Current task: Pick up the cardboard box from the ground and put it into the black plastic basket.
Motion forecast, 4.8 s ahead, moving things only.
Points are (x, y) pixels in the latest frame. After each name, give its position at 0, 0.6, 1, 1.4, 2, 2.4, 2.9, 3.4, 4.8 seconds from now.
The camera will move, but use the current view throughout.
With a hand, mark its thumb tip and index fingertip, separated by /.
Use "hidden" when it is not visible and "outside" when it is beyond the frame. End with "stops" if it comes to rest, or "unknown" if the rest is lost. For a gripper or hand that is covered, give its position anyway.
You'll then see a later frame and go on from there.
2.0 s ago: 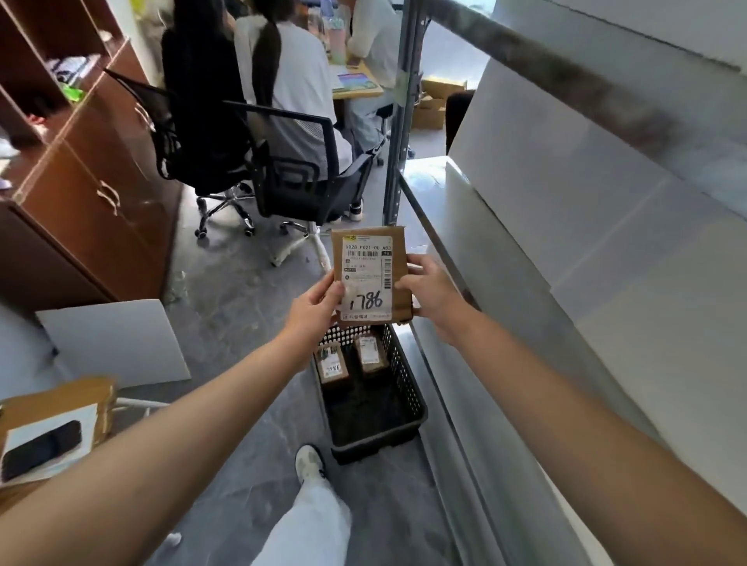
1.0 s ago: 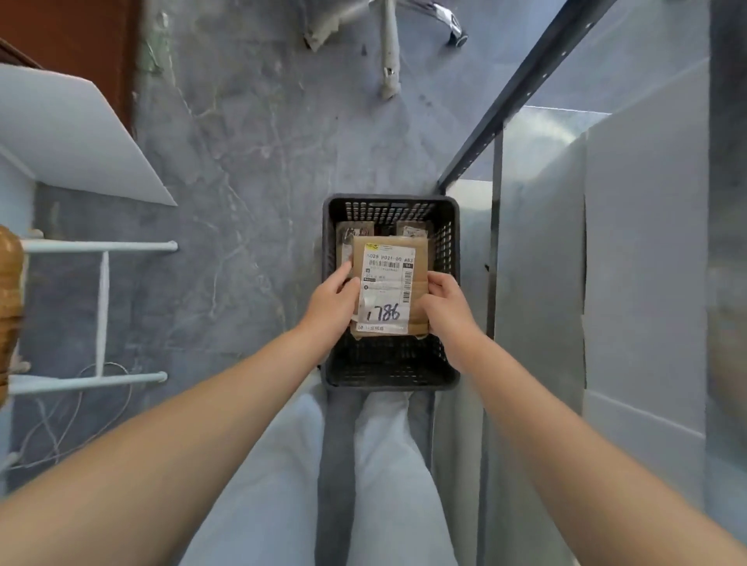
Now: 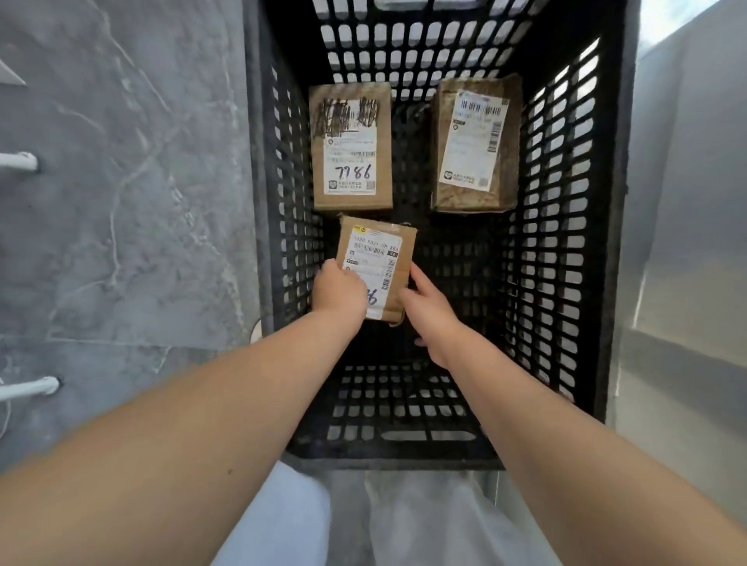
flat cardboard box labeled 1786: (375, 267) (349, 248) (353, 276) stops
left hand: (341, 270)/(344, 267) (339, 265)/(328, 232) unknown
right hand: (402, 286)/(401, 257) (345, 263)/(400, 225) unknown

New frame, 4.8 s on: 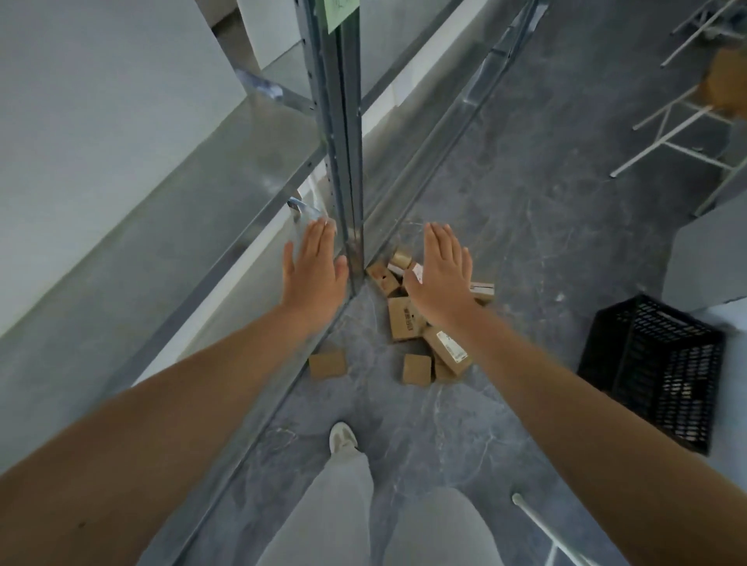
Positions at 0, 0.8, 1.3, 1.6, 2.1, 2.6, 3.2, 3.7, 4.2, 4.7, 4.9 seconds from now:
small cardboard box with scribbled label: (328, 364) (328, 364) (330, 360) (346, 351) (428, 242) (468, 82) hidden hidden hidden hidden hidden
left hand: (338, 252)/(326, 217) (320, 362)/(310, 356) (322, 376)/(316, 371) (340, 363)/(339, 358) (399, 257)/(395, 250) (399, 43)/(392, 78) unknown
right hand: (412, 264)/(432, 221) (364, 354)/(370, 338) (339, 365)/(344, 354) (351, 349)/(362, 346) (462, 219)/(459, 233) (548, 15)/(521, 31) outside unknown

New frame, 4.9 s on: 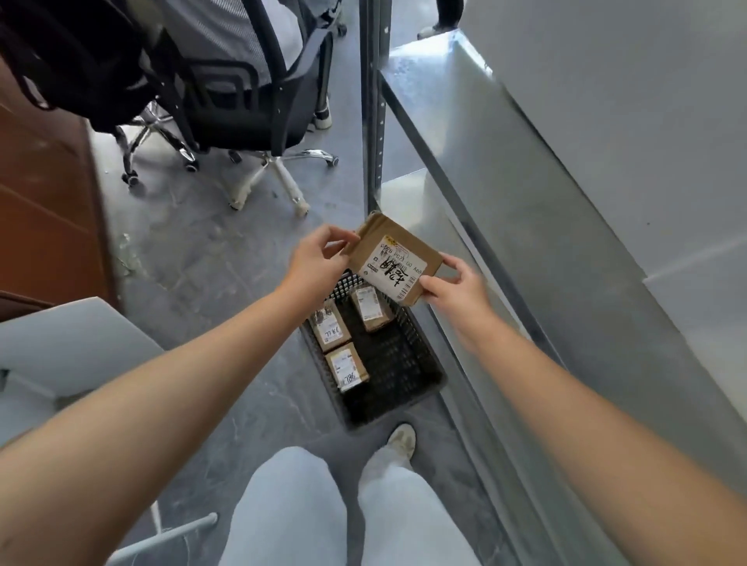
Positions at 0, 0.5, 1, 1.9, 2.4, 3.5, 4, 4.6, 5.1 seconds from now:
small cardboard box with scribbled label: (393, 259) (384, 283) (380, 342) (389, 337) (377, 329) hidden hidden hidden hidden
left hand: (350, 254)/(355, 242) (359, 284)/(364, 271) (367, 331)/(376, 325) (382, 342)/(391, 341) (364, 276)/(364, 269) unknown
right hand: (422, 282)/(436, 258) (408, 310)/(417, 301) (388, 365)/(395, 361) (391, 362)/(388, 362) (366, 290)/(369, 283) unknown

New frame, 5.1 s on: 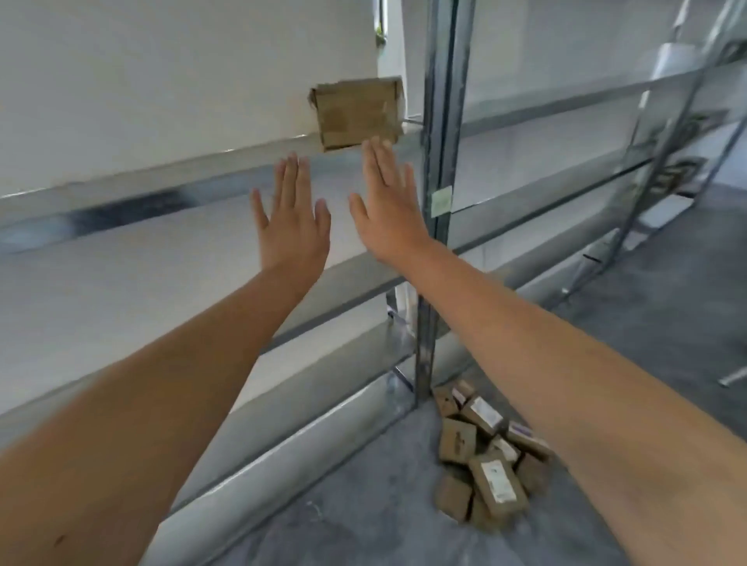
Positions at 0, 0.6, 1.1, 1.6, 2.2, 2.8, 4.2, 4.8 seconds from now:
cube-shaped cardboard box with white label: (454, 497) (454, 497) (454, 497) (454, 497) (458, 498) (458, 454) (407, 222) outside
left hand: (315, 199)/(297, 161) (533, 248)/(532, 221) (548, 297)/(549, 282) (494, 426)/(492, 413) (452, 489)/(445, 480) (450, 448)/(451, 451) (382, 233)/(388, 233) outside
right hand: (354, 192)/(370, 143) (562, 258)/(587, 232) (575, 320)/(596, 307) (522, 466)/(534, 455) (458, 503)/(462, 506) (466, 454)/(466, 454) (436, 191)/(427, 201) outside

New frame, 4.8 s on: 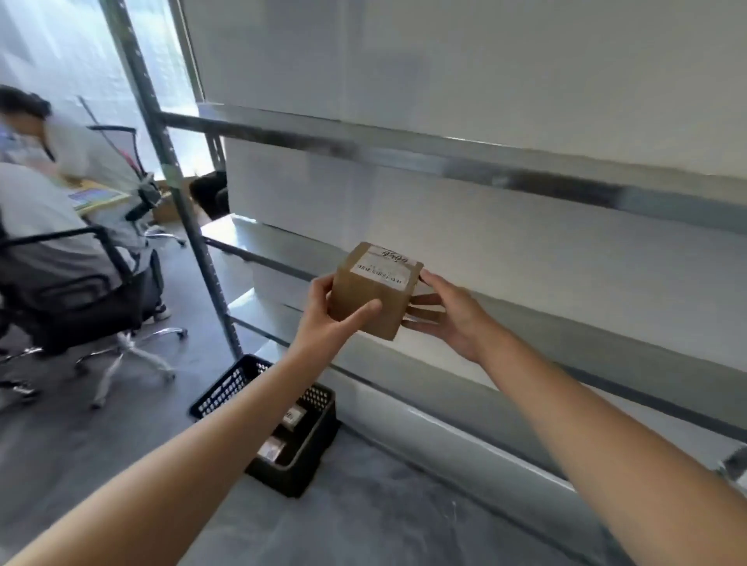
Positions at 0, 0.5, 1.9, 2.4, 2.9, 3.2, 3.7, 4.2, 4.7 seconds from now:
cube-shaped cardboard box with white label: (375, 289) (219, 309) (255, 311) (290, 387) (317, 418) (314, 418) (311, 425) (302, 410) (258, 336)
left hand: (379, 306)/(346, 278) (228, 316)/(187, 291) (243, 314)/(246, 312) (276, 384)/(280, 384) (298, 415)/(302, 412) (298, 417)/(296, 416) (296, 427)/(296, 423) (284, 412)/(290, 414) (245, 301)/(240, 296)
right hand: (417, 275)/(411, 278) (249, 280)/(264, 291) (260, 319)/(266, 314) (282, 395)/(297, 393) (305, 423)/(324, 433) (303, 425)/(326, 422) (301, 428)/(319, 434) (293, 417)/(300, 417) (257, 313)/(264, 301)

